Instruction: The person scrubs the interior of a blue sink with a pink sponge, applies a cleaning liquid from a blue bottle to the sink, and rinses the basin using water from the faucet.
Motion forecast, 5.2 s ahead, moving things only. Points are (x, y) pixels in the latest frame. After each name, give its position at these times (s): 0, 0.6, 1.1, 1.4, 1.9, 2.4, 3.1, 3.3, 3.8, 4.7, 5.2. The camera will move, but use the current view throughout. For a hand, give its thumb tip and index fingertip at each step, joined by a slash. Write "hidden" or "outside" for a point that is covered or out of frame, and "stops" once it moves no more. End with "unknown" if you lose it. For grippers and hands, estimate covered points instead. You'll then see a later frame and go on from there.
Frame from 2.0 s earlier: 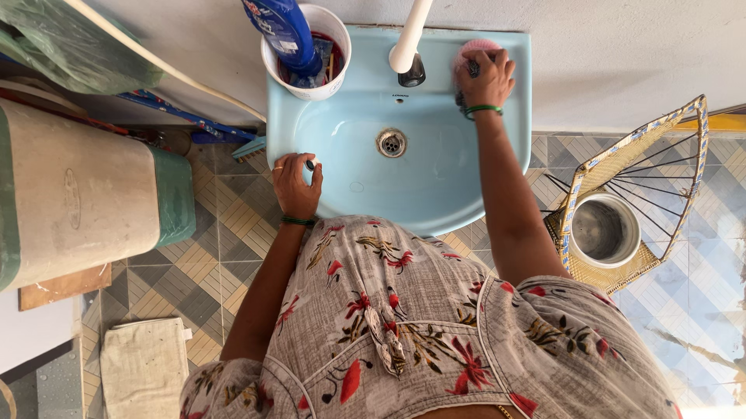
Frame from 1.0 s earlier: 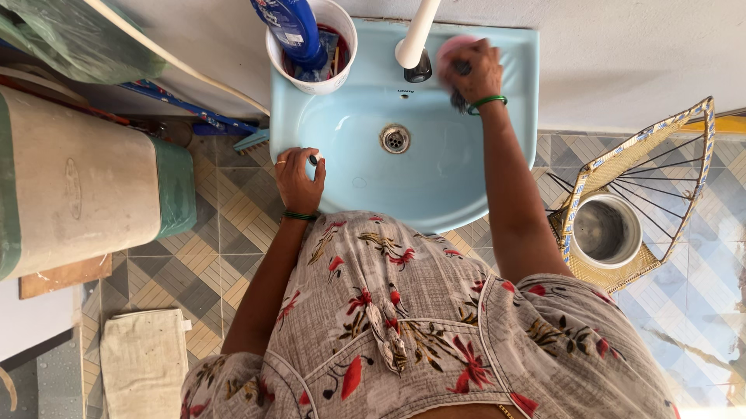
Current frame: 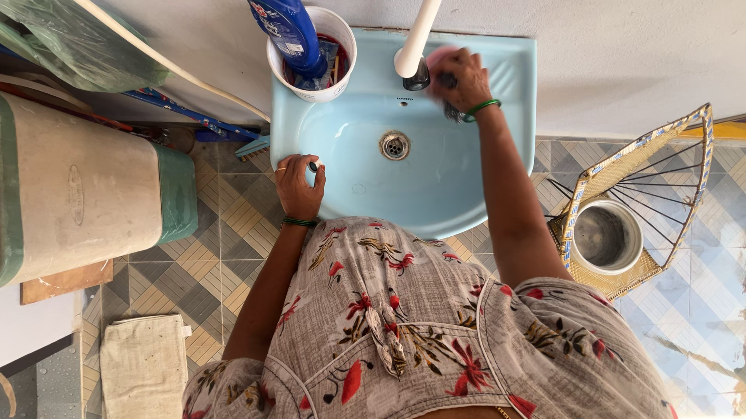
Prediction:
pink sponge with steel wool scrubber: (444, 70) (454, 67) (467, 53) (448, 88) (438, 117) (407, 66) (369, 60) (397, 105) (486, 36) (467, 58) (467, 58)
white plastic mug with toiletries: (314, 57) (314, 57) (314, 57) (314, 57) (332, 38) (319, 60) (285, 77) (300, 67) (331, 27) (326, 27) (304, 31)
blue cleaner bottle: (289, 33) (289, 33) (289, 33) (289, 33) outside (291, 19) (249, 39) (263, 27) outside outside outside
small black and white nozzle piece: (314, 166) (313, 169) (313, 169) (293, 138) hidden hidden hidden hidden hidden hidden hidden
left hand: (322, 167)/(315, 159) (320, 169)/(314, 163) (321, 170)/(315, 163) (285, 133)/(290, 121) (309, 55)/(298, 55) (276, 87)/(282, 75) (250, 112)/(252, 99) (265, 99)/(267, 83) (300, 52)/(301, 46) (295, 43)/(285, 37) (319, 16)/outside
right hand: (443, 73)/(447, 59) (440, 92)/(435, 77) (448, 68)/(454, 50) (433, 102)/(432, 85) (433, 126)/(433, 109) (402, 82)/(400, 68) (369, 74)/(363, 64) (402, 118)/(394, 108) (488, 61)/(477, 45) (499, 132)/(496, 121) (491, 132)/(485, 122)

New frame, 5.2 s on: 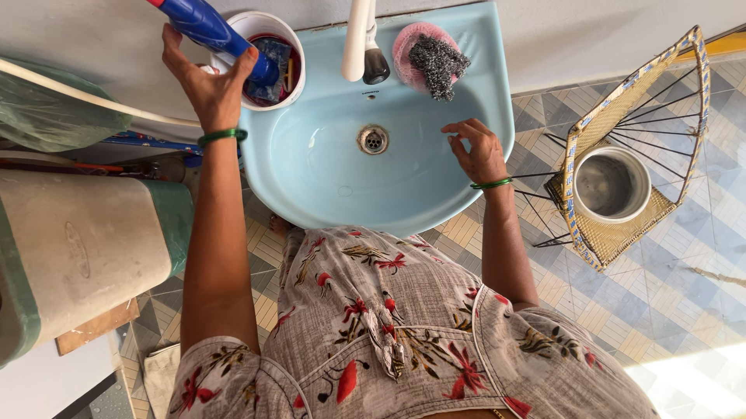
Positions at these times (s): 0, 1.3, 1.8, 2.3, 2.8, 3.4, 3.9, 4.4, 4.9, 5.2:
blue cleaner bottle: (219, 35) (191, 75) (325, 158) (373, 163) (376, 166) (372, 155) (384, 151) (389, 156) (399, 166) (393, 168)
red bottle cap: (155, 2) (104, 38) (300, 121) (349, 140) (347, 144) (286, 134) (275, 171) (278, 182) stops
small black and white nozzle piece: hidden hidden hidden (308, 156) (317, 157) (285, 176) (267, 186) (272, 194) hidden hidden
left hand: (253, 56)/(166, 22) (230, 83)/(148, 52) (359, 168)/(306, 125) (345, 167)/(331, 109) (354, 161)/(349, 140) (280, 119)/(284, 140) (279, 166)/(274, 169) (283, 180)/(275, 178) stops
right hand: (452, 138)/(445, 129) (426, 155)/(419, 151) (338, 207)/(356, 137) (365, 187)/(368, 143) (371, 192)/(371, 149) (379, 175)/(380, 136) (406, 174)/(390, 133) (407, 180)/(388, 137) (402, 187)/(394, 140) (396, 188)/(389, 143)

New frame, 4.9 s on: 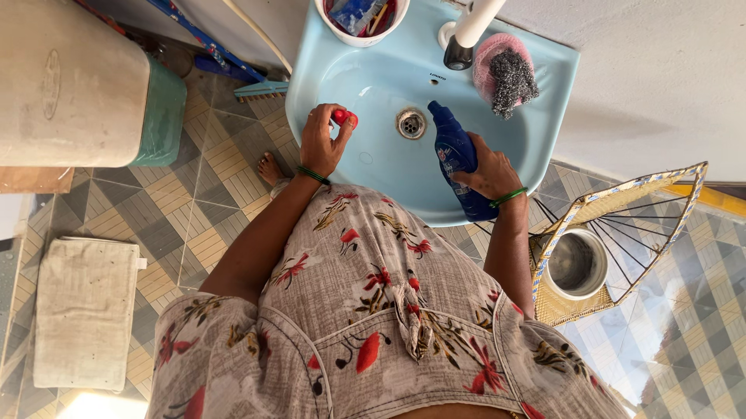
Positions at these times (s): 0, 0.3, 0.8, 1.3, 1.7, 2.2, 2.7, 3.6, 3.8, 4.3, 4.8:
blue cleaner bottle: (459, 161) (454, 160) (451, 158) (447, 158) (443, 158) (449, 156) (443, 158) (443, 157) (451, 153) (468, 156) (456, 158)
red bottle cap: (345, 118) (346, 118) (342, 119) (341, 118) (341, 120) (341, 120) (342, 121) (344, 120) (344, 120) (340, 116) (376, 90)
left hand: (354, 119)/(343, 110) (354, 119)/(343, 113) (351, 119)/(340, 115) (351, 120)/(341, 114) (352, 121)/(341, 117) (353, 122)/(341, 116) (353, 122)/(342, 117) (354, 122)/(343, 117) (353, 121)/(343, 115) (345, 114)/(340, 111) (375, 91)/(381, 83)
right hand: (453, 181)/(465, 135) (448, 179)/(458, 136) (445, 178)/(458, 133) (442, 178)/(453, 132) (439, 179)/(448, 134) (443, 175)/(455, 131) (439, 178)/(447, 135) (440, 176)/(450, 132) (446, 171)/(459, 128) (458, 179)/(482, 134) (441, 179)/(472, 139)

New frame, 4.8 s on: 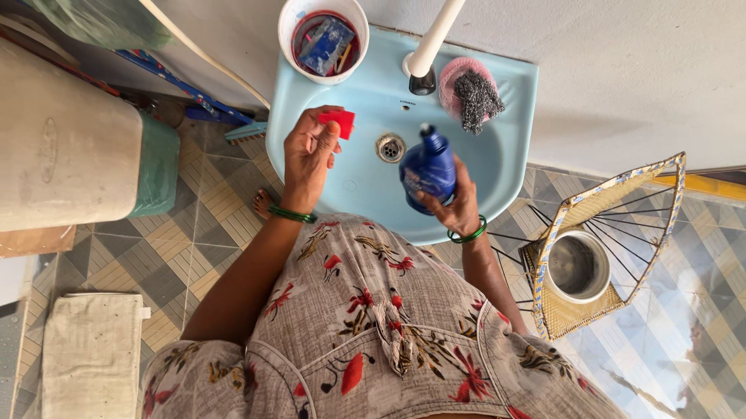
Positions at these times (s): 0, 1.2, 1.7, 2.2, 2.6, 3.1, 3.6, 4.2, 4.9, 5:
blue cleaner bottle: (429, 172) (387, 182) (382, 183) (379, 182) (379, 183) (381, 181) (378, 183) (383, 192) (347, 2) (347, 7)
red bottle cap: (337, 122) (355, 156) (343, 159) (340, 162) (350, 158) (349, 157) (348, 161) (350, 180) outside hidden
small black and white nozzle piece: hidden (343, 162) (332, 161) (322, 169) (337, 169) (339, 172) (335, 170) hidden hidden hidden
left hand: (335, 124)/(342, 114) (368, 165)/(358, 129) (359, 166)/(329, 118) (348, 157)/(335, 157) (369, 162)/(353, 160) (374, 172)/(357, 159) (371, 166)/(357, 167) (393, 218)/(387, 166) outside outside
right hand: (418, 194)/(441, 153) (395, 205)/(401, 156) (390, 202)/(398, 157) (390, 203)/(397, 159) (388, 204)/(394, 159) (387, 200)/(395, 158) (387, 205)/(392, 161) (383, 213)/(398, 174) (456, 188)/(458, 176) (467, 190)/(469, 180)

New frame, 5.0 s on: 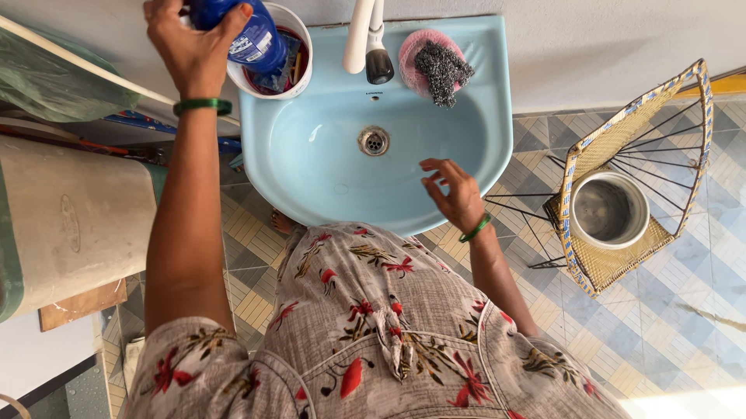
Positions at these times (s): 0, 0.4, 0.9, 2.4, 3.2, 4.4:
pink sponge with steel wool scrubber: (435, 65) (435, 65) (435, 65) (413, 65) (410, 57) (429, 48)
left hand: (242, 9)/outside (246, 31)/outside (254, 47)/(205, 2) (286, 168)/(286, 157) stops
right hand: (424, 179)/(423, 168) (438, 177)/(436, 167) (431, 173)/(428, 164) (410, 97)/(405, 77) (407, 88)/(405, 68) (420, 77)/(421, 59)

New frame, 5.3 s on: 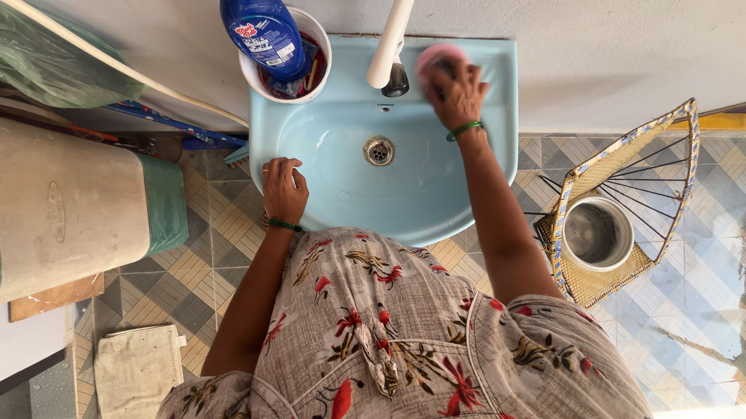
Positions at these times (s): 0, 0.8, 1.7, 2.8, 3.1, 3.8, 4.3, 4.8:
pink sponge with steel wool scrubber: (439, 66) (457, 61) (452, 64) (427, 49) (429, 76) (480, 53) (434, 63) (454, 60)
right hand: (427, 90)/(430, 74) (441, 80)/(446, 66) (440, 88)/(444, 73) (413, 73)/(411, 58) (420, 103)/(419, 83) (458, 70)/(461, 55) (428, 84)/(431, 67) (437, 83)/(441, 65)

